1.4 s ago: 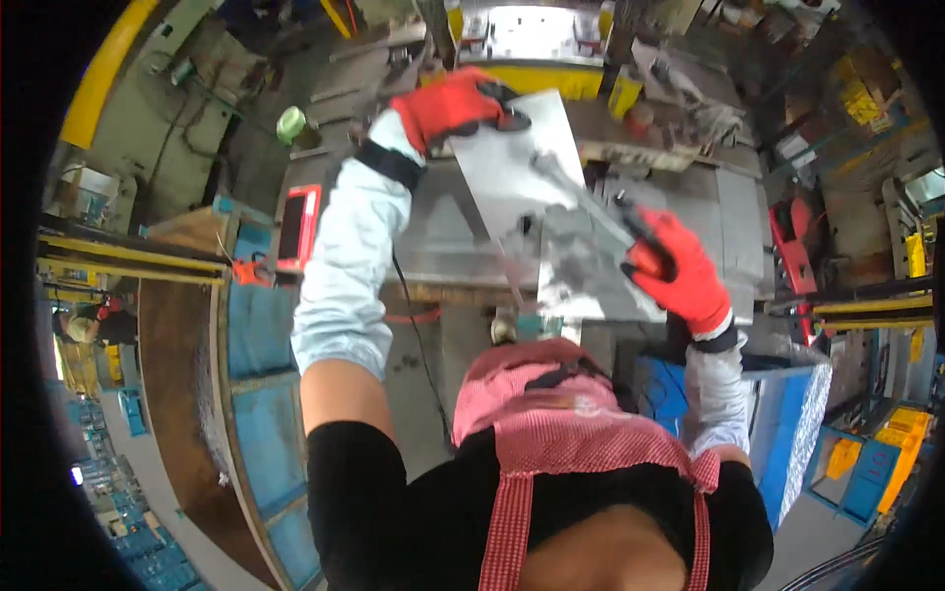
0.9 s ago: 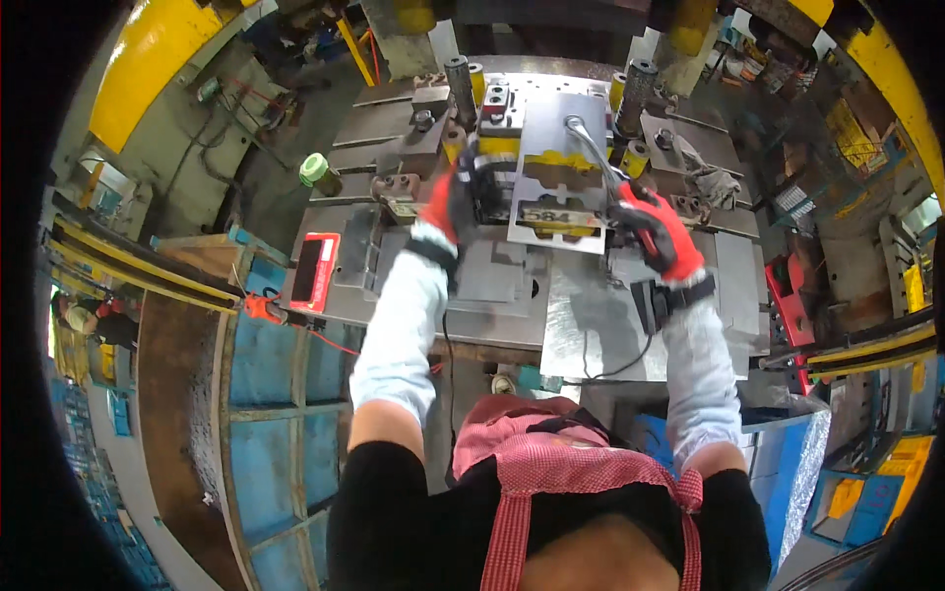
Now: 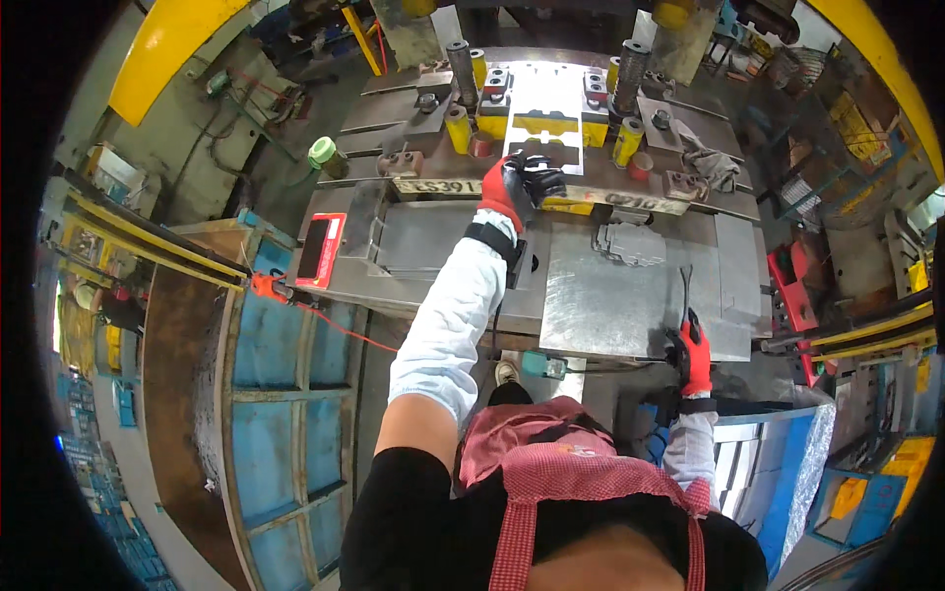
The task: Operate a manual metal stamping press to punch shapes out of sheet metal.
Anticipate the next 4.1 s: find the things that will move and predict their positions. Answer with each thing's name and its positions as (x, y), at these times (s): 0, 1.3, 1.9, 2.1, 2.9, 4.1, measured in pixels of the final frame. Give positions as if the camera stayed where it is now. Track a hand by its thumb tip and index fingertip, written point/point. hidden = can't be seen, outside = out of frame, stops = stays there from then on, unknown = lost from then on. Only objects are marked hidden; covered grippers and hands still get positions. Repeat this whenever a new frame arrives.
metal magnetic pickup tool with red handle: (685, 307) (683, 323) (682, 321) (679, 322) (605, 120) (687, 290)
rectangular steel sheet: (546, 118) (540, 113) (544, 115) (537, 115) (530, 131) (212, 380)
small stamped metal piece: hidden hidden hidden hidden (559, 62) (642, 242)
left hand: (517, 153)/(539, 155) (507, 147)/(533, 152) (509, 146)/(533, 150) (508, 150)/(527, 149) (495, 187)/(515, 180) (265, 302)/(274, 292)
right hand: (678, 326)/(682, 312) (676, 338)/(675, 334) (678, 343)/(679, 327) (677, 341)/(679, 324) (609, 151)/(605, 135) (673, 305)/(674, 301)

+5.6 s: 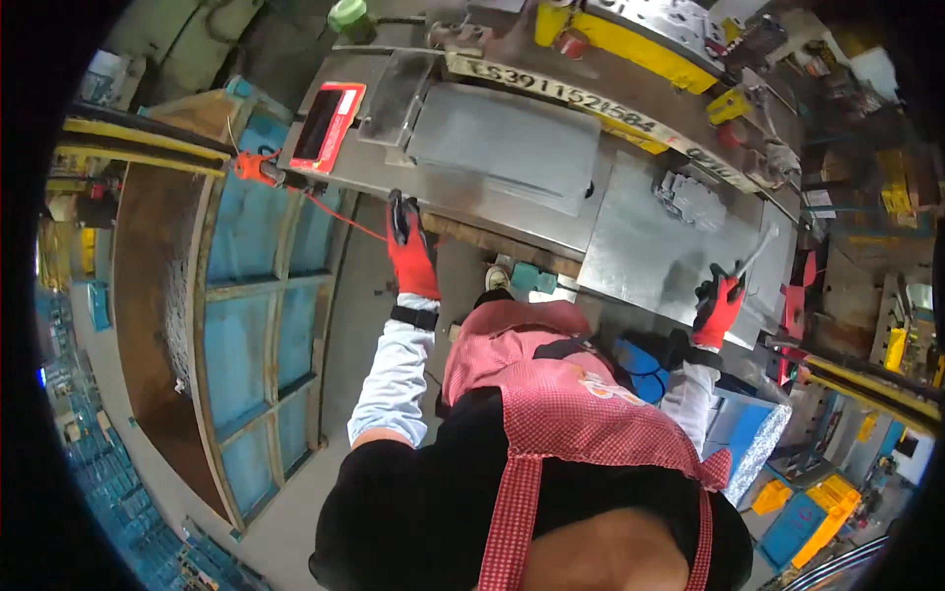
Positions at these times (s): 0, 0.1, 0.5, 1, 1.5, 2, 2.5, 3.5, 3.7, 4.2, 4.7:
metal magnetic pickup tool with red handle: (746, 266) (726, 232) (622, 157) (617, 167) (614, 168) (621, 157) (624, 222) (708, 189) (716, 182) (716, 181) (731, 252)
rectangular steel sheet: (505, 142) (505, 142) (505, 142) (505, 142) (505, 142) (505, 142) (518, 173) (660, 43) (666, 44) (680, 49) (671, 49)
left hand: (413, 210)/(399, 194) (423, 219)/(410, 200) (500, 213)/(520, 199) (496, 193)/(524, 189) (482, 221)/(506, 213) (484, 205)/(512, 199) (501, 206)/(514, 206) (612, 43)/(621, 55) (621, 40)/(632, 49) (630, 73)/(644, 92) (620, 64)/(634, 71)
right hand: (714, 273)/(725, 263) (704, 263)/(717, 238) (636, 201)/(629, 176) (623, 207)/(621, 181) (620, 197)/(620, 186) (631, 194)/(627, 180) (647, 270)/(637, 242) (703, 234)/(693, 215) (710, 228)/(703, 213) (717, 223)/(708, 210) (723, 288)/(717, 271)

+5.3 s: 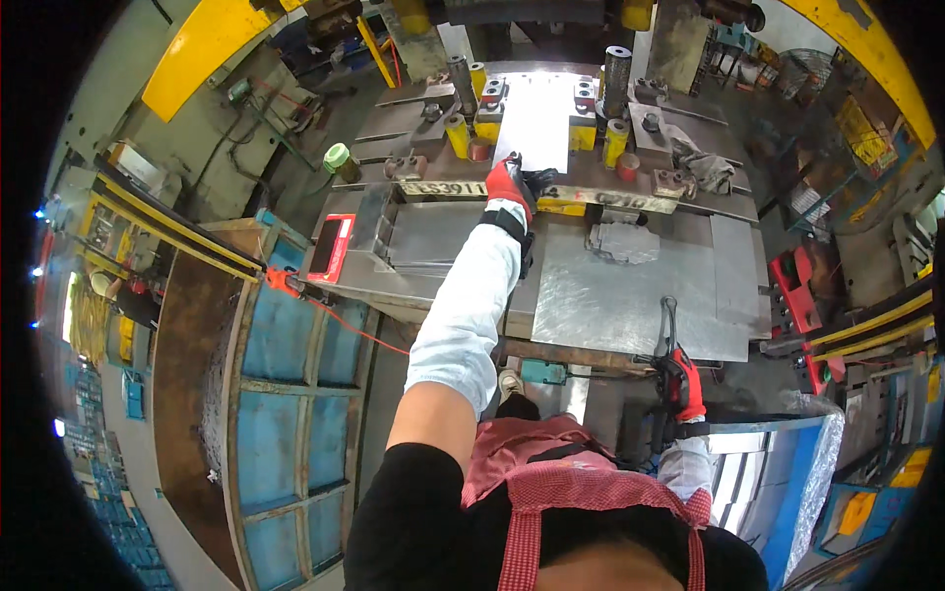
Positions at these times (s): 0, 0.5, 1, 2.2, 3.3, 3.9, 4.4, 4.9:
metal magnetic pickup tool with red handle: (672, 340) (670, 337) (673, 338) (564, 128) (667, 296) (672, 315) stops
left hand: (513, 151)/(524, 151) (509, 149)/(525, 153) (521, 151)/(533, 152) (509, 157)/(528, 159) (522, 127)/(535, 133) (491, 319)/(485, 293) stops
right hand: (669, 359)/(665, 366) (667, 358)/(672, 366) (670, 357)/(669, 362) (572, 160)/(569, 143) (661, 330)/(662, 328) (660, 339)/(664, 337) stops

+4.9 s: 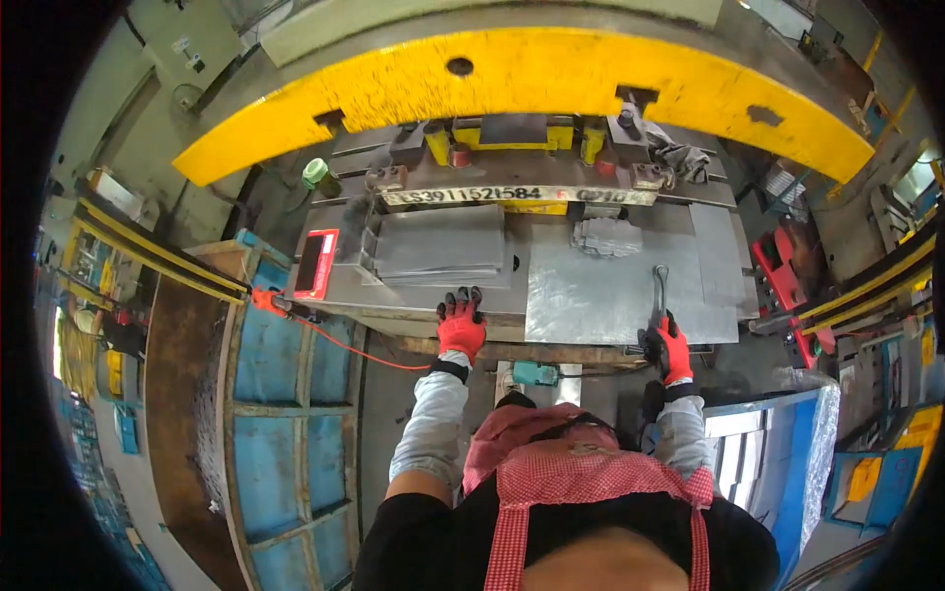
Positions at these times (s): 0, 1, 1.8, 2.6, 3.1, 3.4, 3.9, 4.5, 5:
metal magnetic pickup tool with red handle: (661, 303) (630, 210) (647, 247) (550, 265) (557, 124) (549, 126) (669, 290) (671, 301) (672, 301)
rectangular steel sheet: (512, 108) (512, 108) (515, 115) (499, 248) (534, 132) (518, 131) stops
left hand: (482, 321)/(475, 297) (484, 317)/(477, 293) (510, 136)/(527, 136) (466, 196)/(474, 187) (489, 182)/(522, 193) (498, 165)/(528, 164) (488, 165)/(519, 162) stops
right hand: (654, 328)/(656, 323) (633, 252)/(639, 225) (648, 282)/(650, 262) (586, 319)/(581, 264) (574, 157)/(566, 142) (554, 139)/(550, 135) (661, 313)/(663, 309) (659, 321)/(660, 318) (660, 321)/(662, 317)

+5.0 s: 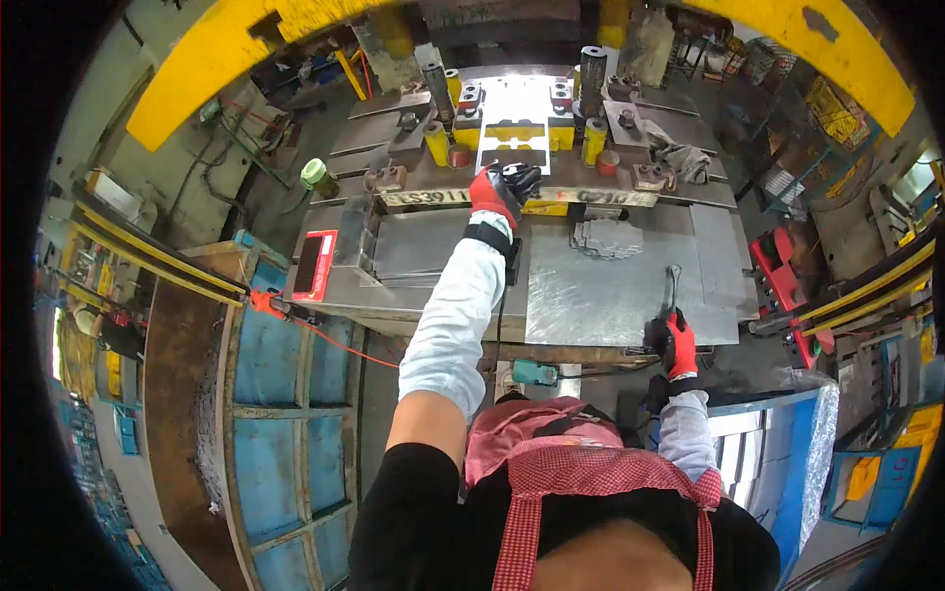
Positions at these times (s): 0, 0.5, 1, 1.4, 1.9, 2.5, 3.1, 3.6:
metal magnetic pickup tool with red handle: (673, 301) (671, 300) (686, 295) (577, 124) (627, 182) (642, 259) (525, 237) (516, 197)
rectangular steel sheet: (515, 124) (516, 125) (516, 125) (515, 127) (502, 142) (342, 387) hidden hidden
small stamped metal piece: hidden hidden hidden hidden (590, 129) (609, 238) (609, 238) hidden
left hand: (492, 162)/(521, 161) (496, 161)/(519, 160) (492, 159)/(520, 159) (498, 166)/(527, 168) (491, 195)/(502, 187) (316, 442)/(325, 433) (413, 327)/(424, 323) (468, 269)/(493, 266)
right hand: (662, 321)/(664, 318) (662, 318)/(664, 316) (671, 312)/(671, 311) (582, 160)/(582, 144) (631, 221)/(626, 200) (651, 287)/(649, 288) (546, 269)/(540, 252) (539, 233)/(541, 230)

